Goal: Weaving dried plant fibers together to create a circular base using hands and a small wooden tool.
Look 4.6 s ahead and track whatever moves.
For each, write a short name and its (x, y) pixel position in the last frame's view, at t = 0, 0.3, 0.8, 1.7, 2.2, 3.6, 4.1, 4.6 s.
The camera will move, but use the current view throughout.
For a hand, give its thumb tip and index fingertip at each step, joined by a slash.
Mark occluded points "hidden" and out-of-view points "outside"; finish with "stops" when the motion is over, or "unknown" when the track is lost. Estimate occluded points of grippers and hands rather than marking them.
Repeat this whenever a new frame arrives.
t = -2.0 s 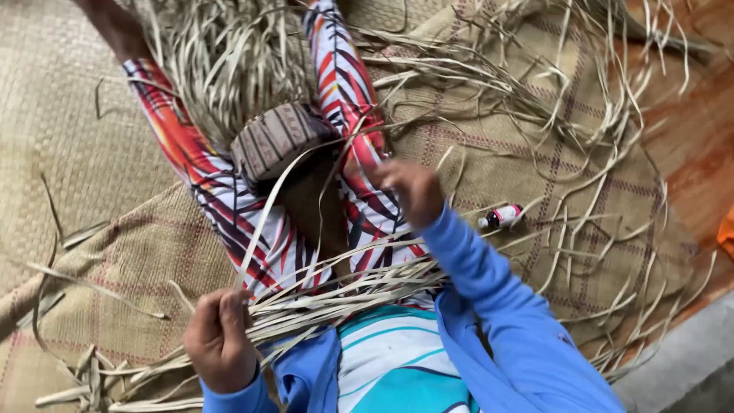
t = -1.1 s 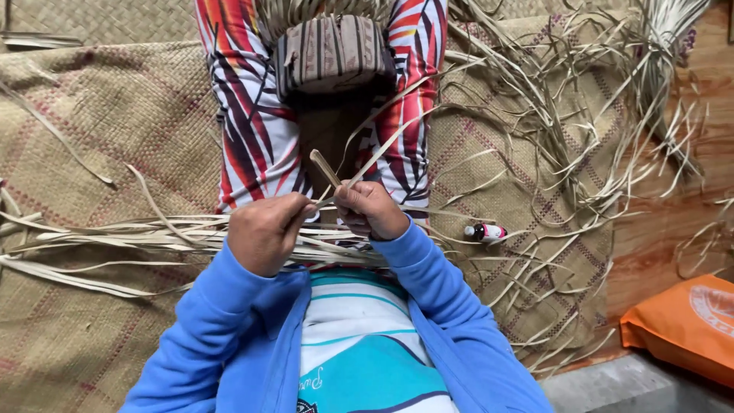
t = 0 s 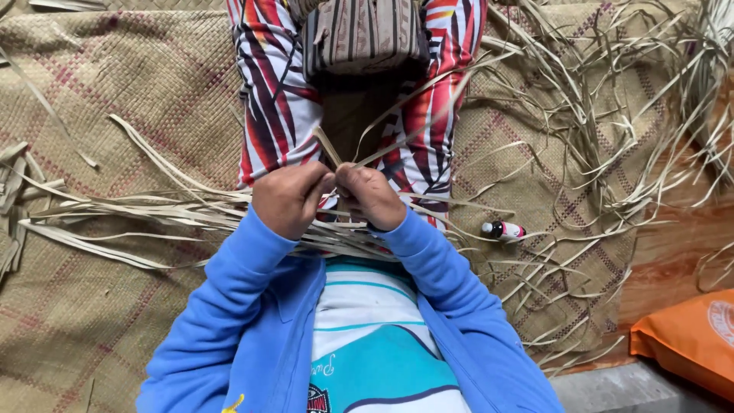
small flat wooden stick tool: (330, 153) (382, 142) (381, 174) (454, 115) (381, 111) (351, 163) (347, 164) (425, 144)
long dried fiber strip: (373, 158) (346, 171) (315, 136) (363, 160) (231, 58) (344, 139) (369, 166) (357, 181)
left hand: (331, 173)/(325, 184) (310, 180)/(305, 184) (245, 148)/(249, 163) (274, 180)/(274, 190) (197, 109)/(208, 118) (335, 171)/(332, 173) (346, 182)/(347, 184) (285, 194)/(286, 191)
right hand: (342, 167)/(347, 194) (390, 157)/(395, 184) (386, 189)/(369, 195) (464, 113)/(457, 151) (378, 147)/(368, 143) (350, 186)/(355, 189) (352, 179)/(357, 200) (438, 151)/(431, 186)

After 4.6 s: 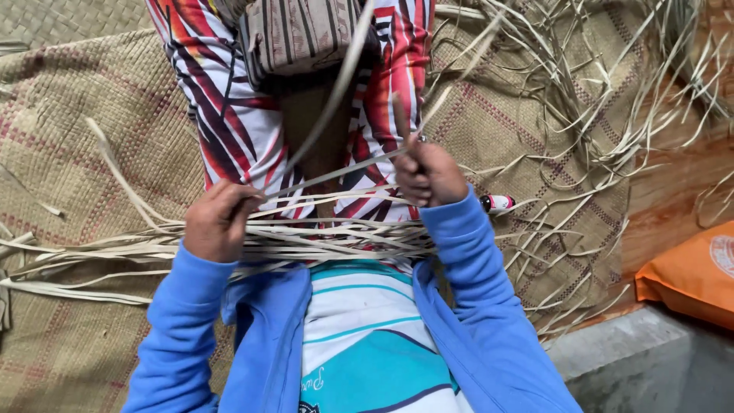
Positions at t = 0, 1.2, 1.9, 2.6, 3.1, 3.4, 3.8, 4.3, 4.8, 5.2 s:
small flat wooden stick tool: (404, 124) (363, 157) (377, 178) (291, 176) (442, 88) (407, 104) (360, 139) (338, 150) (534, 43) (356, 151)
long dried fiber strip: (335, 174) (326, 190) (306, 136) (295, 209) (316, 181) (340, 168) (361, 193) (347, 205) (423, 164) (351, 205)
left hand: (260, 198)/(261, 196) (277, 198)/(278, 197) (239, 184)/(244, 190) (303, 211)/(297, 218) (162, 232)/(165, 230) (284, 159)/(295, 141) (360, 191)/(356, 191) (345, 195)/(340, 212) (340, 217)/(334, 220) (338, 219)/(334, 215)
right hand: (419, 130)/(416, 168) (378, 163)/(389, 200) (390, 199)/(358, 211) (295, 189)/(303, 191) (433, 102)/(434, 118) (389, 123)/(401, 140) (358, 147)/(366, 143) (347, 166)/(351, 167) (529, 53)/(521, 67) (355, 176)/(369, 193)

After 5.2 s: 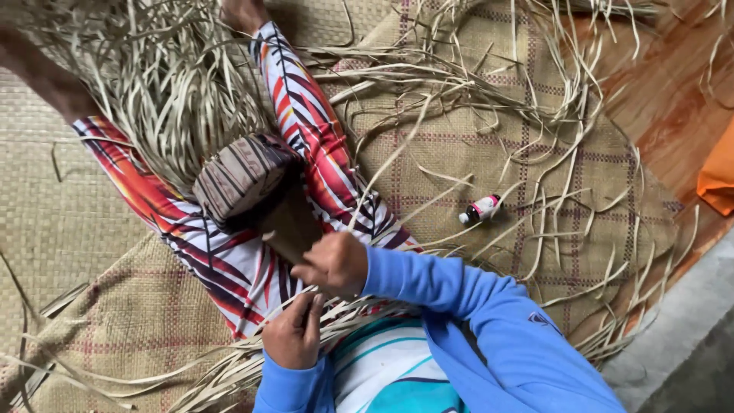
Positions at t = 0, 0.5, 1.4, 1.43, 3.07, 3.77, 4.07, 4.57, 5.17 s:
small flat wooden stick tool: (289, 251) (283, 259) (409, 67) (393, 78) (494, 302) (504, 367) (510, 409) (356, 295) (305, 263)
long dried fiber strip: (318, 287) (316, 290) (335, 261) (337, 249) hidden hidden (291, 284) (315, 314) (319, 296)
left hand: (320, 300)/(317, 299) (320, 293)/(319, 293) (301, 322)/(306, 323) (305, 320)/(308, 322) unknown
right hand: (298, 270)/(321, 273) (288, 267)/(309, 269) (401, 53)/(403, 40) (379, 88)/(382, 85) (548, 339)/(533, 329) unknown

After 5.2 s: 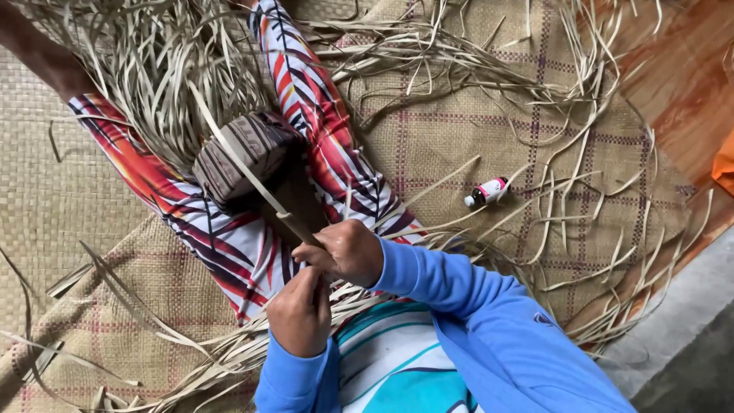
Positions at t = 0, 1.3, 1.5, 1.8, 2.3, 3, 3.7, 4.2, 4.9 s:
small flat wooden stick tool: (303, 233) (313, 206) (276, 265) (298, 172) (385, 52) (298, 189) (315, 198) (313, 296) (318, 206)
long dried fiber strip: (318, 266) (311, 264) (316, 287) (329, 251) (356, 225) (327, 269) (314, 258) (306, 283) (324, 268)
left hand: (321, 281)/(323, 271) (312, 298)/(313, 303) (320, 302)/(318, 306) (324, 305)/(327, 315) (310, 333)/(318, 344) (322, 313)/(323, 321) (310, 296)/(308, 298) (304, 305)/(320, 311) (309, 292)/(324, 311)
right hand: (300, 255)/(305, 255) (315, 222)/(321, 219) (286, 277)/(298, 272) (306, 184)/(309, 179) (379, 61)/(397, 73) (308, 205)/(310, 199) (316, 218)/(318, 218) (308, 303)/(306, 282) (337, 231)/(321, 237)

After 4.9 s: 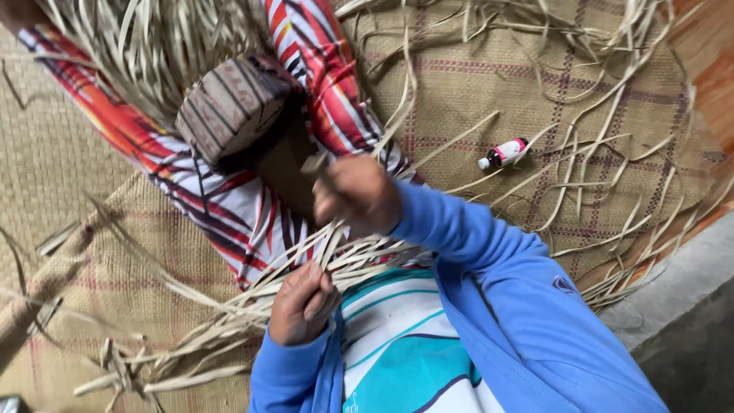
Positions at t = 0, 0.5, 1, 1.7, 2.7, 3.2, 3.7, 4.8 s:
small flat wooden stick tool: (325, 178) (324, 230) (363, 224) (341, 267) (364, 33) (294, 216) (373, 85) (335, 147)
long dried fiber strip: (330, 243) (332, 250) (335, 232) (338, 263) (308, 189) (326, 201) (314, 183) (305, 214)
left hand: (313, 264)/(329, 284) (330, 262)/(343, 275) (319, 249)/(328, 277) (328, 263)/(327, 291) (305, 263)/(314, 262) (301, 238)/(302, 252) (246, 270)/(252, 272) (264, 260)/(268, 261)
right hand: (347, 210)/(327, 212) (314, 248)/(328, 235) (344, 238)/(337, 216) (324, 265)/(321, 256) (375, 66)/(359, 73) (306, 223)/(325, 231) (384, 75)/(398, 114) (354, 144)/(369, 180)

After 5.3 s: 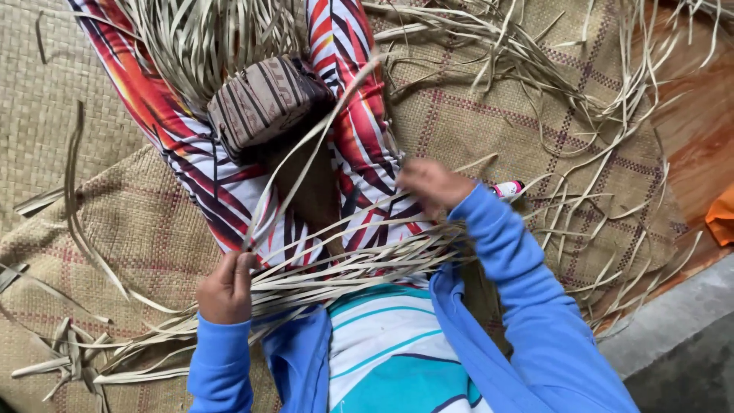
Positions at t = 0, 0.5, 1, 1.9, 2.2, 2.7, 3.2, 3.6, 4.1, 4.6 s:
small flat wooden stick tool: (401, 170) (285, 240) (335, 160) (389, 141) (385, 177) (331, 175) (403, 84) (469, 51) (320, 181) (470, 21)
long dried fiber strip: (292, 161) (307, 267) (310, 246) (366, 198) (363, 210) (347, 219) (374, 186) (363, 190) (343, 237) (397, 173)
left hand: (247, 255)/(258, 265) (301, 278)/(297, 276) (260, 293)/(260, 299) (353, 214)/(351, 210) (357, 210)/(355, 219) (343, 215)/(343, 223) (338, 239)/(339, 243) (318, 251)/(318, 256) (334, 254)/(335, 251) (320, 287)/(327, 293)
right hand: (402, 176)/(398, 184) (282, 259)/(278, 236) (343, 167)/(338, 164) (375, 150)/(371, 141) (366, 187)/(364, 188) (333, 180)/(350, 182) (402, 89)/(414, 95) (451, 50)/(453, 72) (325, 189)/(340, 197) (468, 18)/(481, 12)

